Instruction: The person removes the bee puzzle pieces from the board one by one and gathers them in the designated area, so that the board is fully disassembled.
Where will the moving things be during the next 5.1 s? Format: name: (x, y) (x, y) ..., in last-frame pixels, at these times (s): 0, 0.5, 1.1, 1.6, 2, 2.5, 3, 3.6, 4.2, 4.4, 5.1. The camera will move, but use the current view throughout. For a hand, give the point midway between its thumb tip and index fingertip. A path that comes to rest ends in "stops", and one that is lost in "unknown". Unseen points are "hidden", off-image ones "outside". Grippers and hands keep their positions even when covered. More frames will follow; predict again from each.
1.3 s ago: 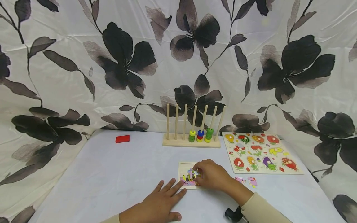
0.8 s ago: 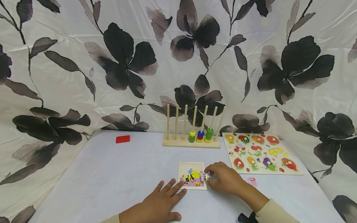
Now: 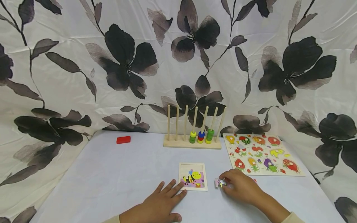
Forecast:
pink puzzle edge piece with bee stripes and wing tip: (220, 183) (227, 189) (231, 194) (232, 195) (231, 195) hidden hidden hidden hidden hidden hidden
right hand: (216, 183) (222, 187) (226, 195) (226, 196) (226, 193) (213, 185) (201, 180) (191, 176) (188, 175) stops

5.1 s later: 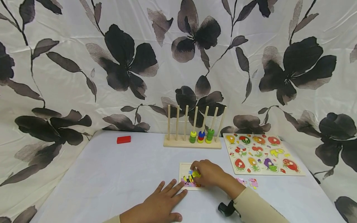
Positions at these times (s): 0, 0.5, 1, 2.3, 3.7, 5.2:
puzzle piece with striped bee body and blue wing: (192, 175) (191, 175) (190, 174) (202, 177) (223, 185) (242, 193)
right hand: (187, 174) (187, 174) (187, 173) (198, 176) (219, 186) (239, 195)

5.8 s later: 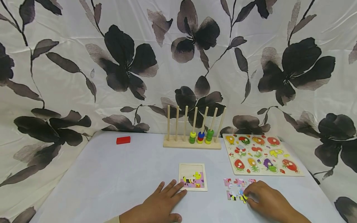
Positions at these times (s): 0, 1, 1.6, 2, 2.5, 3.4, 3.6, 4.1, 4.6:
right hand: (240, 199) (237, 193) (219, 180) (212, 179) (204, 178) (195, 176) stops

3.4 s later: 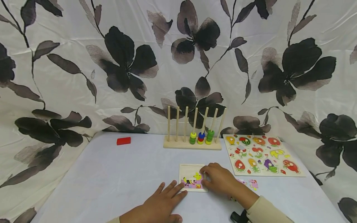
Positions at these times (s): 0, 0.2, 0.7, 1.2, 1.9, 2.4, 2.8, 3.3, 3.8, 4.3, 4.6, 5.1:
pink puzzle piece with yellow bee face: (199, 177) (199, 177) (199, 176) (199, 176) (198, 176) (205, 178) (213, 180) (224, 181) (234, 183) (241, 185) (245, 187) (254, 191)
right hand: (196, 177) (196, 177) (196, 177) (195, 177) (195, 177) (202, 179) (209, 181) (220, 183) (229, 185) (236, 187) (239, 188) (248, 192)

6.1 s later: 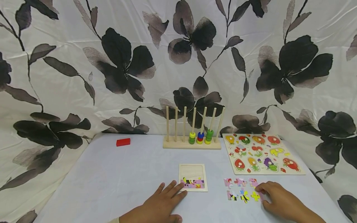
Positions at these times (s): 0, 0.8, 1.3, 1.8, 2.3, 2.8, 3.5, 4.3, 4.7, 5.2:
purple corner puzzle piece with bee tail: (185, 183) (185, 183) (185, 183) (185, 183) (185, 183) (185, 183) (185, 183) (184, 182) (187, 182) (199, 185)
right hand: (252, 196) (223, 184) (200, 181) (186, 180) (181, 181) (181, 181) (181, 181) (180, 181) (184, 181) (195, 184)

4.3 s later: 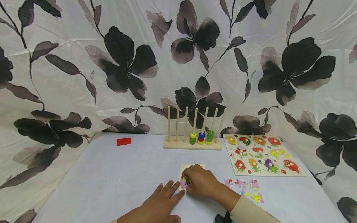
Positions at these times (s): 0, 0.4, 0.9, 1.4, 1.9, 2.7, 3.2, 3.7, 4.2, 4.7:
purple corner puzzle piece with bee tail: (185, 183) (187, 182) (199, 185) (212, 188) (222, 193) (233, 205) (236, 211) stops
right hand: (181, 181) (185, 181) (195, 185) (207, 188) (218, 193) (228, 206) (229, 211) (229, 211) (219, 199) (205, 189)

